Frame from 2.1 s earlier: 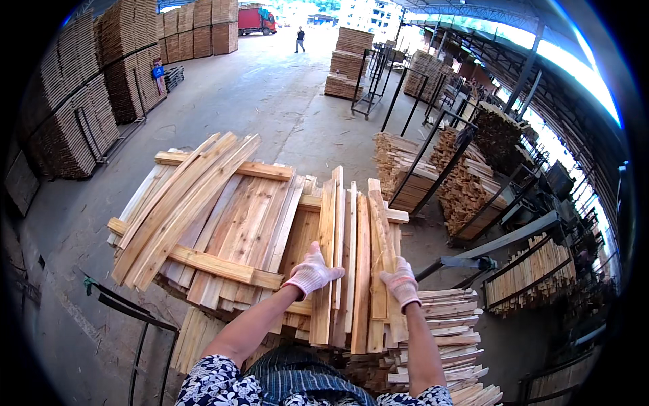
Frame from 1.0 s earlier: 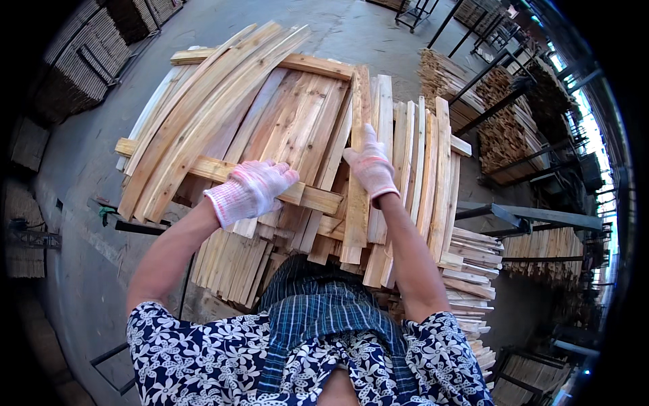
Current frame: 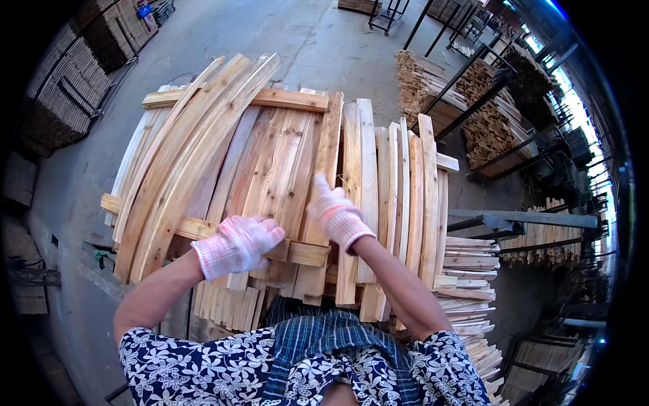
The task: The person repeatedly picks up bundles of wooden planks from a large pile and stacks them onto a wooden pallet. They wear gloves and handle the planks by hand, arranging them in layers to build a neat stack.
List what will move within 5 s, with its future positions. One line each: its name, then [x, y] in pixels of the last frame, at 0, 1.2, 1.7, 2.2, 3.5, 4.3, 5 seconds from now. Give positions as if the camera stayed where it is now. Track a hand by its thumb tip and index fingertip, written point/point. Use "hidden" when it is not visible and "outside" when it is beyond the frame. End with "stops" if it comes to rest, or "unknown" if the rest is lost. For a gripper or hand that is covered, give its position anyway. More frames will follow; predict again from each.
wide whitish plank: [368, 189] [376, 198] [334, 201] [341, 205] [344, 211] stops
small bunch of pale planks: [391, 213] [391, 213] [391, 213] [391, 213] [385, 227] [367, 224] [367, 224]
smooth orange plank: [415, 213] [415, 213] [415, 213] [415, 213] [415, 213] [415, 213] [350, 219]
bunch of narrow pale slats: hidden hidden hidden hidden [430, 223] [418, 226] [379, 212]
left hand: [265, 264]/[273, 238] [316, 193]/[320, 174] [313, 189]/[316, 170] [280, 255]/[297, 224] [396, 201]/[367, 170] [411, 213]/[395, 184] [407, 211]/[390, 175]
right hand: [308, 211]/[316, 186] [374, 183]/[387, 175] [329, 208]/[331, 186] [337, 204]/[340, 183] [427, 208]/[441, 194] [425, 239]/[443, 224] [368, 232]/[380, 210]

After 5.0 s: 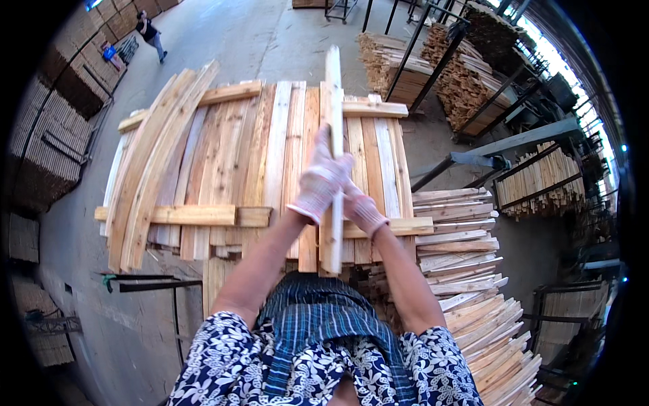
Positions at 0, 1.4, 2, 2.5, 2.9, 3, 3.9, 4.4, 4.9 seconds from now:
smooth orange plank: [309, 183] hidden hidden hidden hidden hidden [318, 170] stops
bunch of narrow pale slats: [332, 167] [452, 278] [450, 280] [453, 275] hidden hidden hidden hidden hidden
left hand: [347, 153]/[324, 126] [418, 266]/[397, 260] [420, 268]/[398, 264] [419, 269]/[400, 265] [429, 274]/[421, 271] [430, 282]/[424, 283] [452, 296]/[447, 304] [453, 270]/[454, 261] [444, 264]/[450, 229]
right hand: [332, 192]/[340, 171] [446, 286]/[459, 298] [442, 275]/[450, 289] [438, 273]/[451, 287] [437, 293]/[444, 287] [441, 285]/[439, 285] [450, 259]/[436, 258] [442, 241]/[425, 237] [457, 243]/[438, 231]

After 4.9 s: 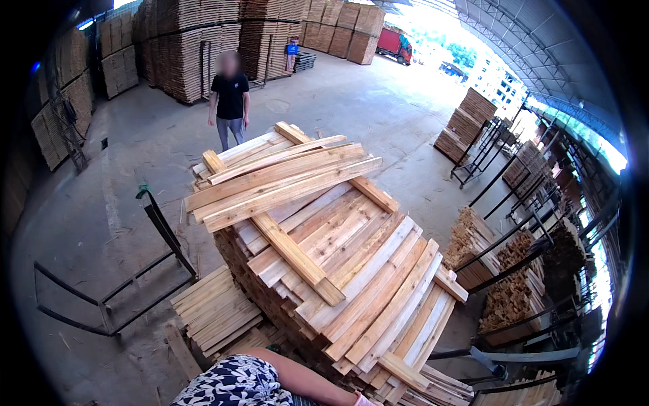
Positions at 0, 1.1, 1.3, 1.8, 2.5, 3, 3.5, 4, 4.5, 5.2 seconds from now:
bundle of whitish planks: hidden [356, 230] [347, 237] [338, 235] [344, 237] [335, 232] [335, 239] [334, 246] [351, 246] [349, 260]
left hand: outside/[445, 388] [339, 262]/[336, 225] [323, 251]/[329, 217] [303, 246]/[316, 223] [318, 240]/[338, 221] [332, 225]/[333, 220] [310, 245]/[306, 234] [307, 250]/[300, 235] [334, 236]/[329, 221] [320, 237]/[314, 214]
right hand: [439, 402]/[427, 389] [353, 247]/[361, 234] [343, 246]/[351, 236] [328, 252]/[332, 238] [339, 240]/[361, 227] [337, 242]/[340, 236] [265, 220]/[265, 216] [347, 246]/[349, 242] [354, 241]/[368, 229] [372, 270]/[395, 252]

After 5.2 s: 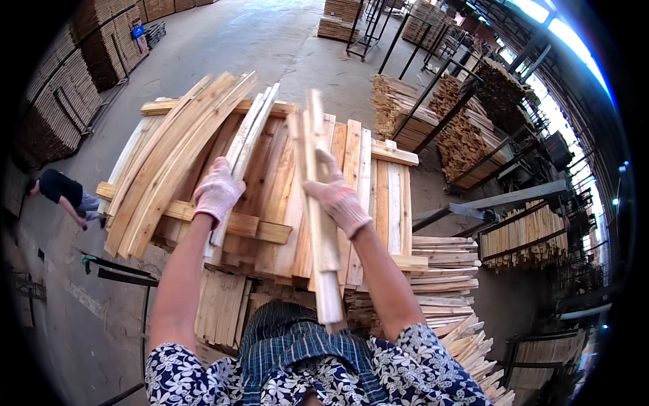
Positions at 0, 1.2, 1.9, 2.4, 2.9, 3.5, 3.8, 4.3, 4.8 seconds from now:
bundle of whitish planks: [279, 188] [236, 166] [383, 211] [389, 215] [407, 219] [404, 227] stops
left hand: [239, 182]/[221, 165] [236, 182]/[219, 165] [402, 223]/[375, 192] [369, 222]/[371, 202] [376, 249]/[380, 217] [368, 230]/[375, 207] [365, 227]/[374, 205] [413, 388]/[421, 379] outside
right hand: [306, 185]/[321, 153] [382, 226]/[393, 205] [388, 175]/[405, 160] [385, 197]/[396, 182] [392, 217]/[402, 201] [397, 295]/[405, 287] outside outside outside

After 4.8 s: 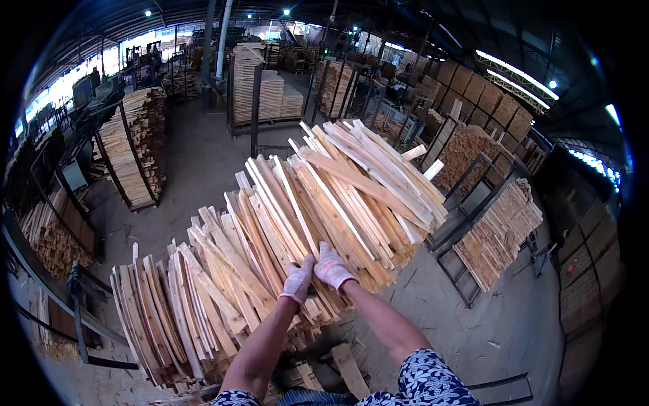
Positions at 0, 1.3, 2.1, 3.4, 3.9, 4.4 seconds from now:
bundle of tan and orange planks: [296, 223] [267, 313] [286, 314] [192, 319] [96, 362] hidden
left hand: [312, 254]/[302, 263] [276, 333]/[268, 330] [293, 356]/[276, 336] outside/[190, 375] outside unknown
right hand: [316, 258]/[324, 243] [276, 341]/[281, 328] [289, 342]/[287, 326] [209, 394]/[207, 348] outside/[129, 404] unknown

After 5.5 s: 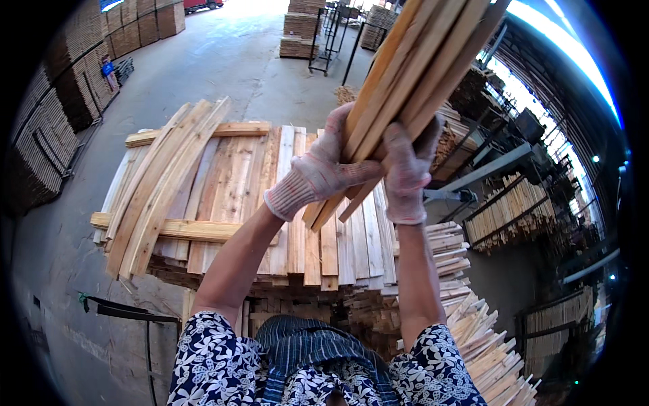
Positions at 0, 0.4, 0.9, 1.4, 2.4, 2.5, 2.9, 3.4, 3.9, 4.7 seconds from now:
bundle of tan and orange planks: [390, 107] [329, 91] [324, 82] [232, 164] [223, 189] [228, 186] [223, 191] stops
long tan plank: [147, 183] [147, 183] [147, 183] [147, 183] [147, 183] [147, 183] [147, 183] [147, 183] [147, 183] [152, 165]
left hand: [380, 180]/[351, 115] [326, 187]/[312, 153] [327, 172]/[308, 135] [240, 190]/[222, 166] [228, 214]/[213, 185] [229, 212]/[213, 183] [301, 205]/[292, 194] [321, 218]/[307, 199] [290, 210]/[286, 194] [154, 171]/[151, 148]
right hand: [388, 134]/[413, 108] [317, 181]/[329, 162] [324, 164]/[334, 145] [324, 198]/[326, 190] [362, 216]/[383, 198] [362, 215]/[383, 198] [359, 204]/[370, 189] [385, 217]/[383, 205] [384, 222]/[380, 208] [353, 198]/[356, 181]

